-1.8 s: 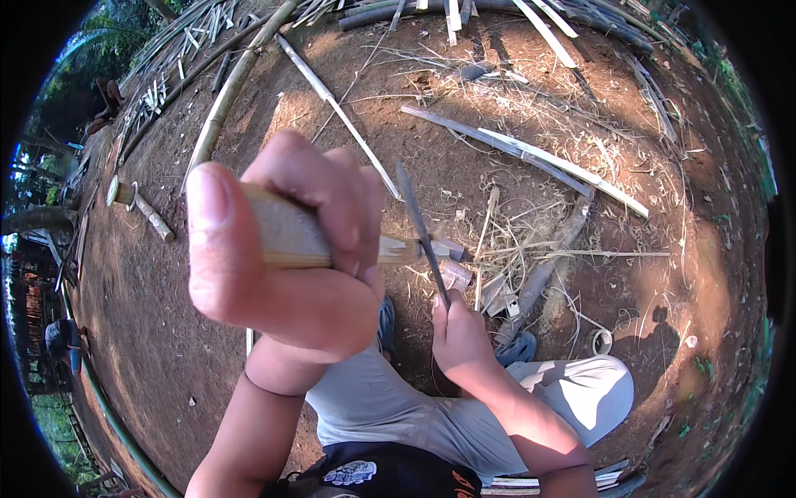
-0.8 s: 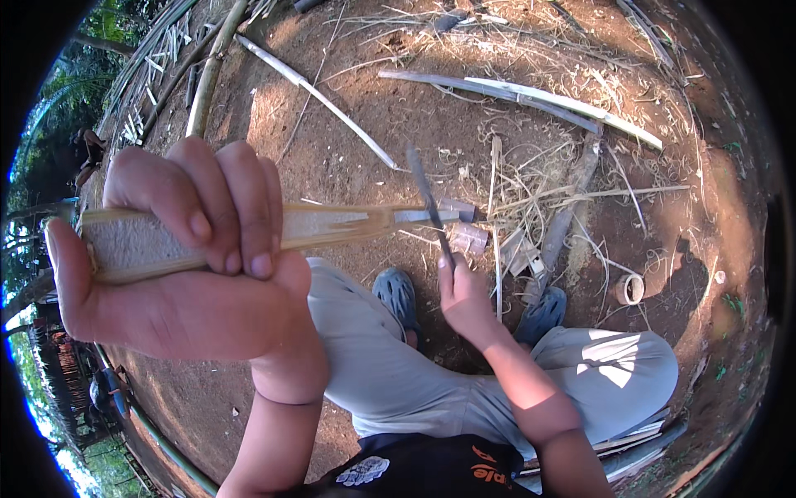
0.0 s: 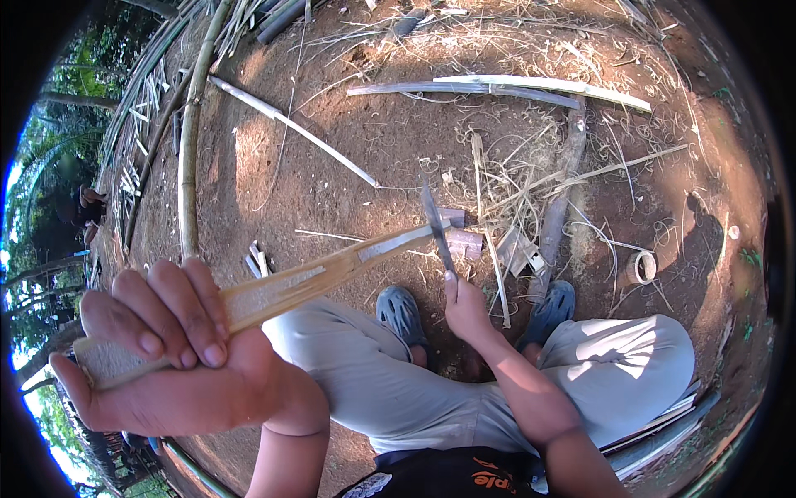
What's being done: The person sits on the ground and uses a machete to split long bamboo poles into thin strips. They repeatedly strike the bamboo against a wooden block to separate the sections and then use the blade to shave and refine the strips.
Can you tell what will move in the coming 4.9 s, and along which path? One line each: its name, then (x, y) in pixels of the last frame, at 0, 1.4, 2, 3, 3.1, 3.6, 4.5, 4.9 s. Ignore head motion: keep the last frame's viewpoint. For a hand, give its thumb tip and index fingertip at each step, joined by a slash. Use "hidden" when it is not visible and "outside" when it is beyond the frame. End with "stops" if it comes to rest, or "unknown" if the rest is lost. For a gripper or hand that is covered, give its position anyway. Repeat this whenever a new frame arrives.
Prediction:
flat split bamboo strip: (330, 269) (329, 272) (335, 261) (318, 259) (321, 253) (317, 244) (303, 240) (293, 252)
machete with wooden handle: (444, 249) (446, 251) (465, 260) (440, 252) (429, 248) (452, 244) (464, 251) (440, 239)
left hand: (65, 359)/(143, 360) (62, 344)/(142, 348) (60, 317)/(141, 330) (63, 318)/(135, 331) (61, 310)/(132, 327) (55, 302)/(125, 317) (65, 282)/(124, 296) (70, 280)/(125, 293)
right hand: (445, 276)/(450, 291) (449, 273)/(453, 282) (461, 271)/(465, 283) (439, 273)/(442, 290) (438, 269)/(442, 281) (449, 265)/(454, 277) (458, 266)/(463, 277) (445, 261)/(450, 270)

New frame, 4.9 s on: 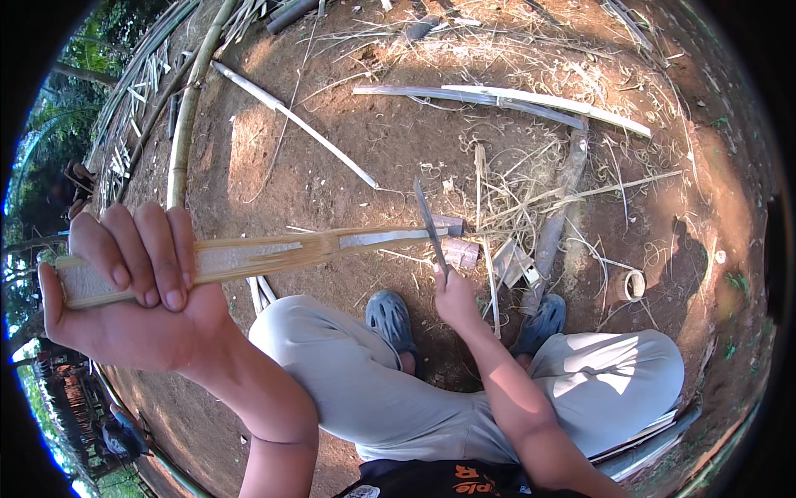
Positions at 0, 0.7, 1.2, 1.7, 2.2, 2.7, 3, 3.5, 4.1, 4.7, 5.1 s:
flat split bamboo strip: (311, 248) (310, 239) (230, 248) (373, 85) (530, 18) (503, 44) (513, 99) (533, 143) (534, 125) (539, 160) (542, 140)
machete with wooden handle: (437, 247) (443, 254) (442, 229) (395, 153) (537, 106) (654, 67) (507, 201) (544, 165) (558, 158) (510, 195) (515, 220)
left hand: (45, 259)/(108, 281) (35, 248)/(102, 275) (56, 238)/(122, 255) unknown
right hand: (440, 269)/(444, 278) (447, 276)/(451, 280) (429, 262)/(440, 254) (390, 192)/(411, 196) (515, 166)/(487, 176) (635, 98)/(613, 134) (569, 190)/(574, 196) (599, 143)/(593, 148) (618, 163)/(615, 172) (586, 160)/(583, 174) (581, 166)/(581, 182)

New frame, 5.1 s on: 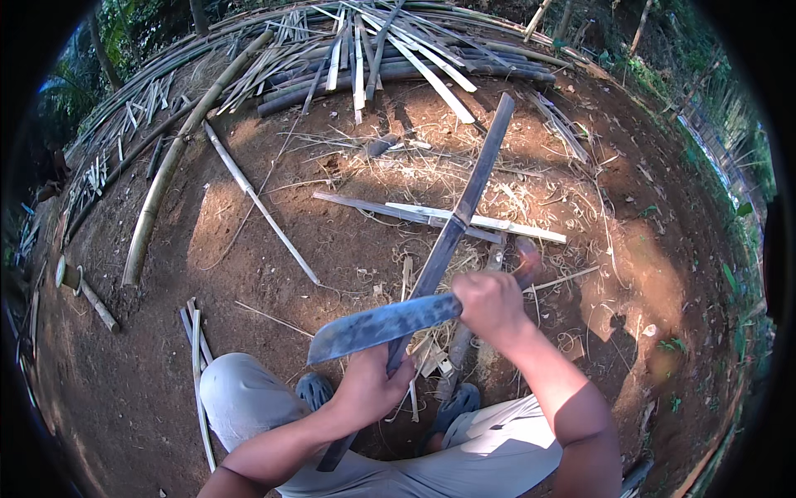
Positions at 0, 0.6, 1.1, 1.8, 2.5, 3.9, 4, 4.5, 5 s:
flat split bamboo strip: (440, 255) (408, 222) (439, 232) (401, 221) (448, 236) (424, 248) (422, 247) (426, 250) (454, 290)
machete with wooden handle: (419, 314) (446, 258) (410, 301) (411, 283) (486, 237) (384, 335) (382, 336) (415, 284) (524, 204)
left hand: (407, 361)/(394, 350) (401, 351)/(387, 345) (426, 347)/(416, 346) (393, 304)/(406, 312) (396, 295)/(438, 317) (414, 329)/(411, 329) (412, 332)/(409, 329) (407, 336)/(404, 334) (403, 389)/(392, 394)
right hand: (473, 273)/(473, 285) (492, 266)/(490, 271) (456, 306)/(462, 299) (425, 309)/(438, 308) (443, 280)/(442, 289) (423, 319)/(435, 325) (426, 316)/(437, 321) (472, 273)/(472, 277) (538, 247)/(536, 253)

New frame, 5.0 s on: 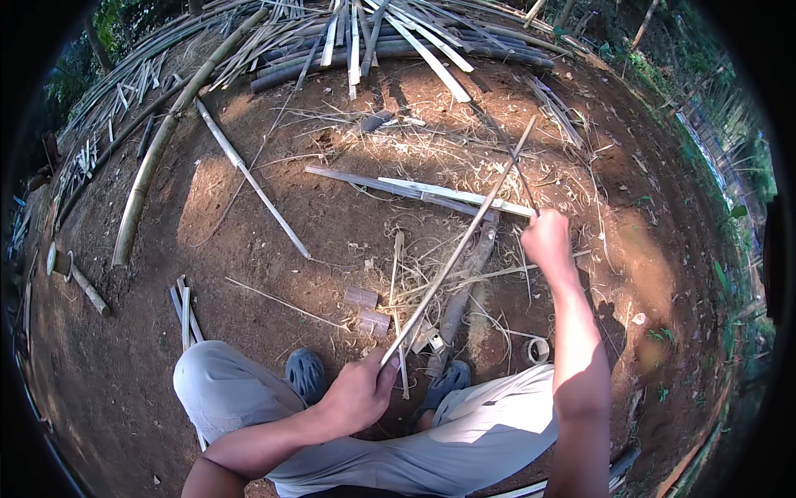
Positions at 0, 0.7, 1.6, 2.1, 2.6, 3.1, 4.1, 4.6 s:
flat split bamboo strip: (450, 261) (452, 236) (448, 231) (438, 227) (468, 212) (468, 207) (405, 234) (399, 247)
machete with wooden handle: (522, 181) (429, 264) (578, 205) (513, 185) (522, 199) (517, 212) (379, 310) (383, 320)
left hand: (398, 361)/(386, 368) (380, 358)/(367, 361) (388, 348)/(387, 373) (377, 315)/(403, 362) (376, 310)/(427, 346) (392, 326)/(420, 358) (397, 323)/(401, 333) (396, 335)/(394, 343)
right hand: (535, 224)/(532, 230) (484, 268)/(480, 275) (552, 221)/(559, 226) (491, 211)/(489, 227) (473, 222)/(468, 226) (463, 248)/(453, 246) (422, 315)/(427, 310) (425, 286)/(427, 291)

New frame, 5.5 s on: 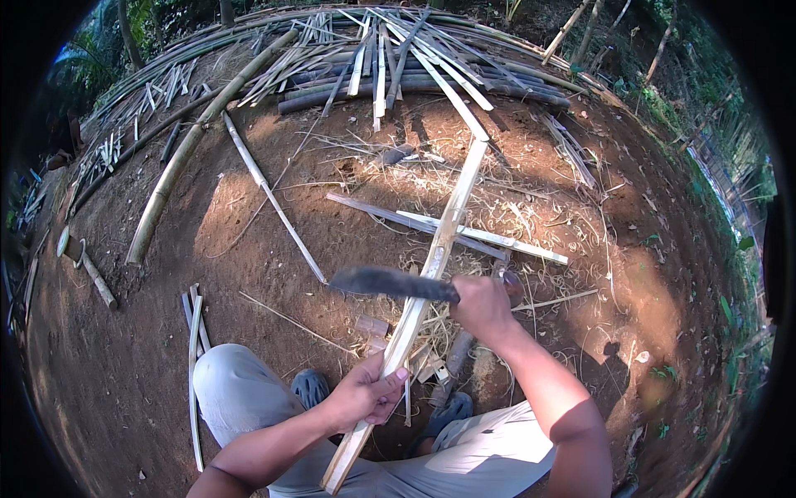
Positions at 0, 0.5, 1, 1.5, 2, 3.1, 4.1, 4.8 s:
flat split bamboo strip: (422, 296) (432, 319) (443, 331) (411, 303) (403, 301) (409, 312) (412, 313) (418, 310)
machete with wooden handle: (423, 288) (468, 256) (538, 220) (462, 272) (386, 334) (434, 243) (454, 237) (453, 234)
left hand: (407, 372)/(405, 374) (409, 394)/(403, 396) (406, 406)/(398, 409) (397, 362)/(395, 369) (392, 336)/(395, 364) (420, 374)/(406, 378) (406, 381)/(399, 387) (402, 384)/(395, 382)
right hand: (466, 283)/(466, 291) (505, 263)/(502, 262) (533, 259)/(533, 260) (490, 295)/(486, 288) (440, 356)/(417, 325) (465, 294)/(472, 294) (477, 280)/(485, 281) (480, 272)/(487, 276)

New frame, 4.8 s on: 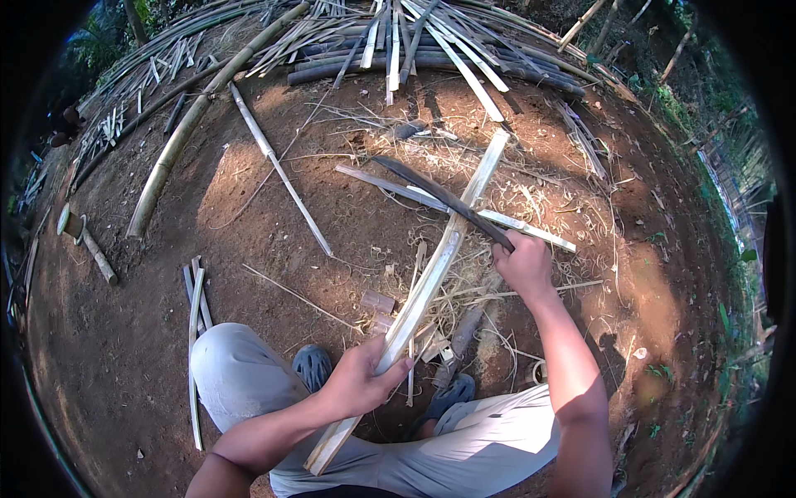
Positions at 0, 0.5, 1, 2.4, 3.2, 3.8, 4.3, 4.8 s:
flat split bamboo strip: (427, 286) (419, 286) (443, 296) (493, 254) (462, 244) (450, 258) (449, 252) (481, 273)
machete with wooden handle: (464, 210) (440, 242) (551, 188) (578, 188) (425, 284) (471, 212) (439, 271) (581, 185)
left hand: (407, 363)/(399, 361) (408, 360)/(402, 360) (414, 378)/(409, 371) (433, 368)/(427, 385) (439, 316)/(440, 339) (437, 308)/(430, 331) (430, 307)/(426, 331) (451, 325)/(445, 351)
right hand: (490, 251)/(495, 255) (489, 252)/(496, 249) (553, 231)/(553, 238) (523, 238)/(522, 240) (494, 271)/(508, 286) (527, 244)/(530, 235) (508, 243)/(514, 246) (574, 222)/(575, 230)

